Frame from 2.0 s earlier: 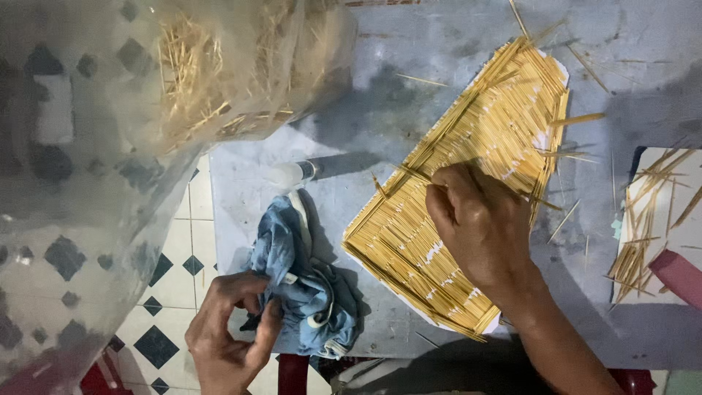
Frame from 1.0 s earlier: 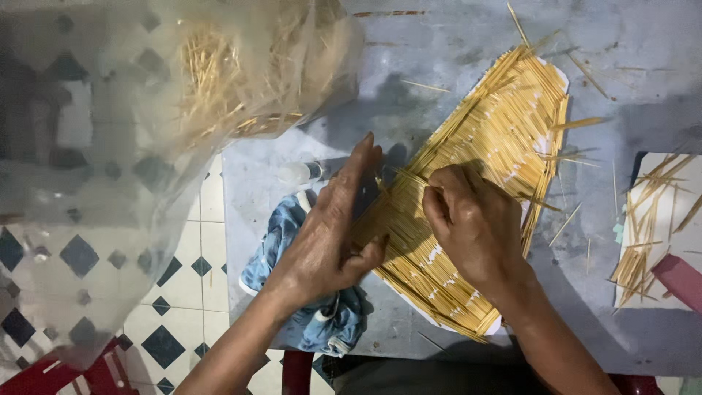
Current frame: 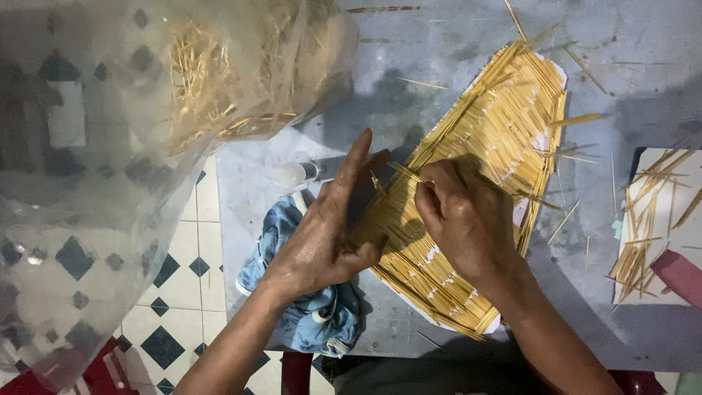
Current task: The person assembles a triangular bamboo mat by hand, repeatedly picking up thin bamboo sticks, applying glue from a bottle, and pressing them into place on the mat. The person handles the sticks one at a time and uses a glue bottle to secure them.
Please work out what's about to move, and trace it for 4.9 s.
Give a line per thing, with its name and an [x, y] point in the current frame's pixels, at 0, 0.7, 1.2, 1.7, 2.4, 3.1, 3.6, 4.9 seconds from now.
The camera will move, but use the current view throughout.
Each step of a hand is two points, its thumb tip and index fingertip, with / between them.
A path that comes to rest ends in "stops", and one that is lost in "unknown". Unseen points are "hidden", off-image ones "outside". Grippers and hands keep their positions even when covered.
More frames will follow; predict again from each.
thin bamboo stick: [408, 172] [402, 177] [397, 189] [392, 191] stops
left hand: [379, 243]/[365, 136] [370, 244]/[363, 138] [364, 245]/[353, 144] [370, 245]/[355, 146] [366, 246]/[357, 144] [374, 231]/[349, 147] [332, 280]/[339, 247] [345, 238]/[345, 178]
right hand: [428, 183]/[427, 187] [422, 185]/[419, 188] [414, 199]/[416, 205] [413, 199]/[414, 210] [408, 201]/[415, 210] [412, 199]/[414, 210] [418, 205]/[413, 213] [414, 207]/[419, 216]

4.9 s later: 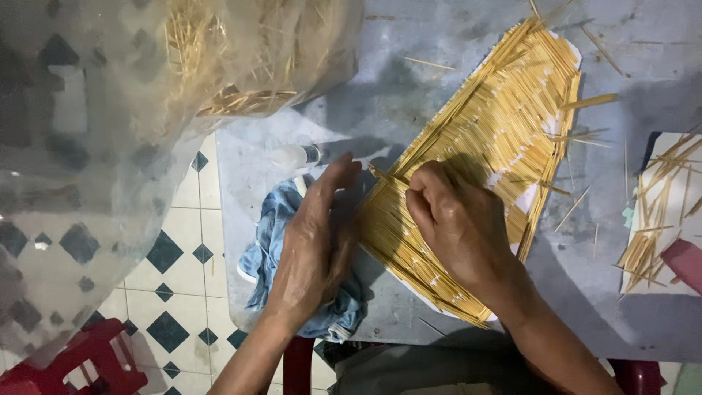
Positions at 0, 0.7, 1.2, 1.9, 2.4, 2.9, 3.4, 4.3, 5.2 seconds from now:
left hand: [346, 222]/[346, 160] [348, 230]/[359, 152] [348, 231]/[358, 149] [348, 239]/[357, 152] [350, 234]/[359, 150] [367, 217]/[358, 147] [353, 223]/[347, 147] [357, 235]/[367, 145] [328, 309]/[317, 314]
right hand: [417, 192]/[423, 201] [415, 192]/[417, 198] [415, 195]/[414, 195] [435, 210]/[423, 199] [481, 245]/[464, 223] [456, 215]/[443, 195] [462, 229]/[451, 213] [459, 232]/[445, 208] [625, 311]/[610, 305]

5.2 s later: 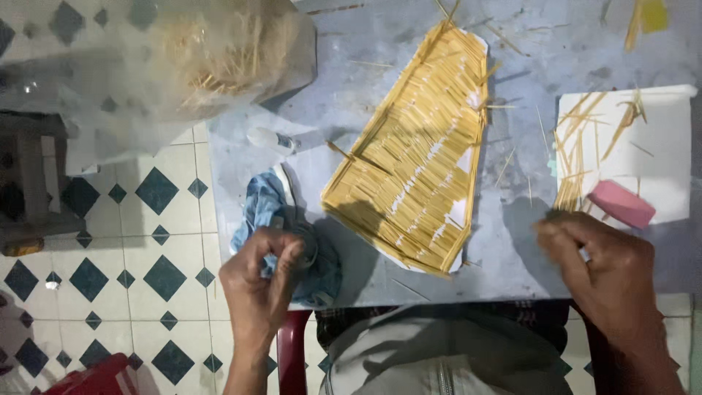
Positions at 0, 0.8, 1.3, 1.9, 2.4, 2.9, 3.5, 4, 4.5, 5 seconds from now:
small bunch of bamboo sticks: hidden hidden hidden hidden hidden hidden [552, 249] [564, 269] [604, 283] [677, 266]
left hand: [298, 244]/[291, 252] [339, 274]/[343, 275] [337, 280]/[340, 277] [418, 311]/[416, 306] [438, 300]/[440, 306] [495, 288]/[489, 240] [539, 260]/[539, 253] [566, 283]/[544, 247] [594, 289]/[569, 268] [603, 140]/[609, 123]
right hand: [548, 231]/[539, 230] [384, 226]/[391, 225] [380, 225]/[383, 228] [612, 220]/[608, 232] [538, 183]/[554, 173] [543, 169]/[532, 186] [553, 258]/[555, 257] [567, 274]/[556, 278] [608, 289]/[599, 289] [663, 271]/[671, 275]

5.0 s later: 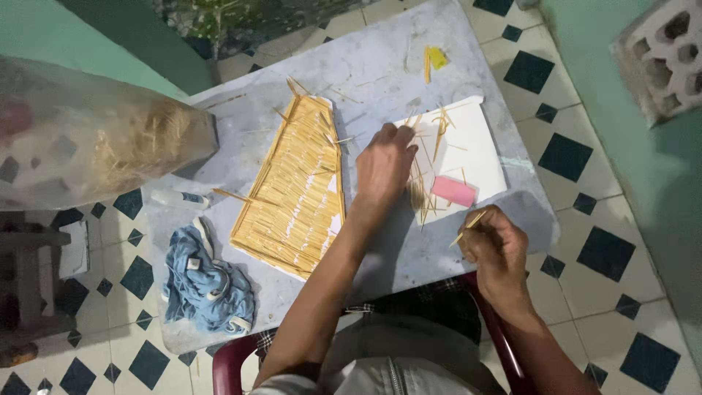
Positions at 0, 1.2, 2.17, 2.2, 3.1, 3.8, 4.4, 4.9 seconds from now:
small bunch of bamboo sticks: [469, 226] [392, 231] [458, 229] [458, 229] [436, 221] [415, 242] [430, 242] [441, 233]
left hand: [414, 150]/[410, 137] [381, 246]/[384, 235] [414, 161]/[419, 160] [419, 155]/[424, 156] [415, 219]/[415, 215] [408, 256]/[404, 255] [408, 142]/[407, 142] [408, 148]/[405, 146]
right hand: [462, 232]/[469, 234] [399, 238]/[400, 241] [453, 236]/[454, 239] [453, 237]/[452, 238] [432, 226]/[432, 235] [414, 249]/[420, 250] [426, 250]/[426, 250] [436, 236]/[442, 246]

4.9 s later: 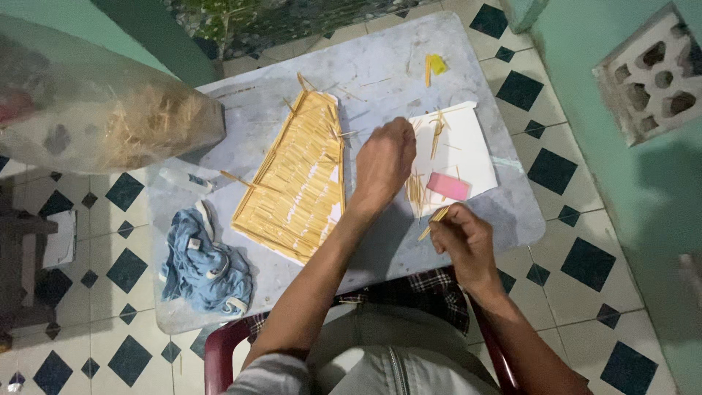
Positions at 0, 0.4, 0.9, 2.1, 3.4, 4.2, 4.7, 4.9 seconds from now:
small bunch of bamboo sticks: [437, 219] [387, 233] [376, 219] [411, 228] [381, 269] [247, 299] [214, 278] [218, 276]
left hand: [408, 141]/[406, 139] [378, 236]/[377, 232] [375, 222]/[371, 199] [400, 197]/[391, 196] [364, 278]/[369, 274] [219, 306]/[230, 299] [192, 281]/[192, 285] [192, 281]/[200, 274]
right hand: [432, 222]/[437, 232] [385, 231]/[395, 243] [380, 220]/[383, 218] [408, 233]/[408, 228] [381, 284]/[374, 261] [271, 302]/[262, 298] [234, 277]/[226, 278] [237, 274]/[232, 276]

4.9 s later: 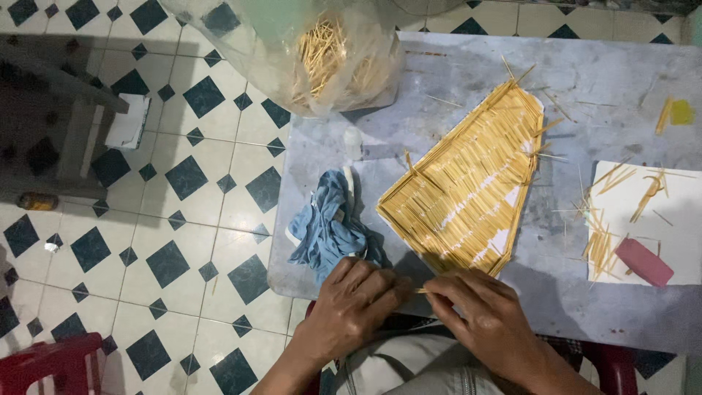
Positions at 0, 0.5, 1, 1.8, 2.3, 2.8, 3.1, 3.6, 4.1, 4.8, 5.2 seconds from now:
small translucent glue bottle: [353, 143] [353, 143] [347, 132] [266, 198] [236, 214] [290, 212] [318, 234] [333, 238] [328, 248] [306, 252] [289, 262]
small bunch of bamboo sticks: [420, 291] [448, 239] [436, 219] [352, 267] [339, 273] [369, 249] [399, 232] [395, 234] [385, 234] [365, 231] [350, 237]
left hand: [402, 291]/[407, 284] [329, 192]/[314, 196] [360, 156]/[348, 136] [250, 214]/[275, 179] [229, 231]/[247, 209] [296, 234]/[289, 210] [305, 257]/[301, 227] [314, 263]/[310, 237] [312, 279]/[308, 254] [293, 284]/[286, 263] [280, 292]/[270, 273]
right hand: [429, 290]/[428, 292] [446, 249]/[444, 245] [433, 224]/[429, 225] [363, 269]/[352, 254] [348, 275]/[345, 269] [380, 259]/[381, 258] [407, 242]/[406, 244] [414, 243]/[417, 257] [400, 240]/[404, 252] [380, 237]/[384, 248] [368, 242]/[375, 258]

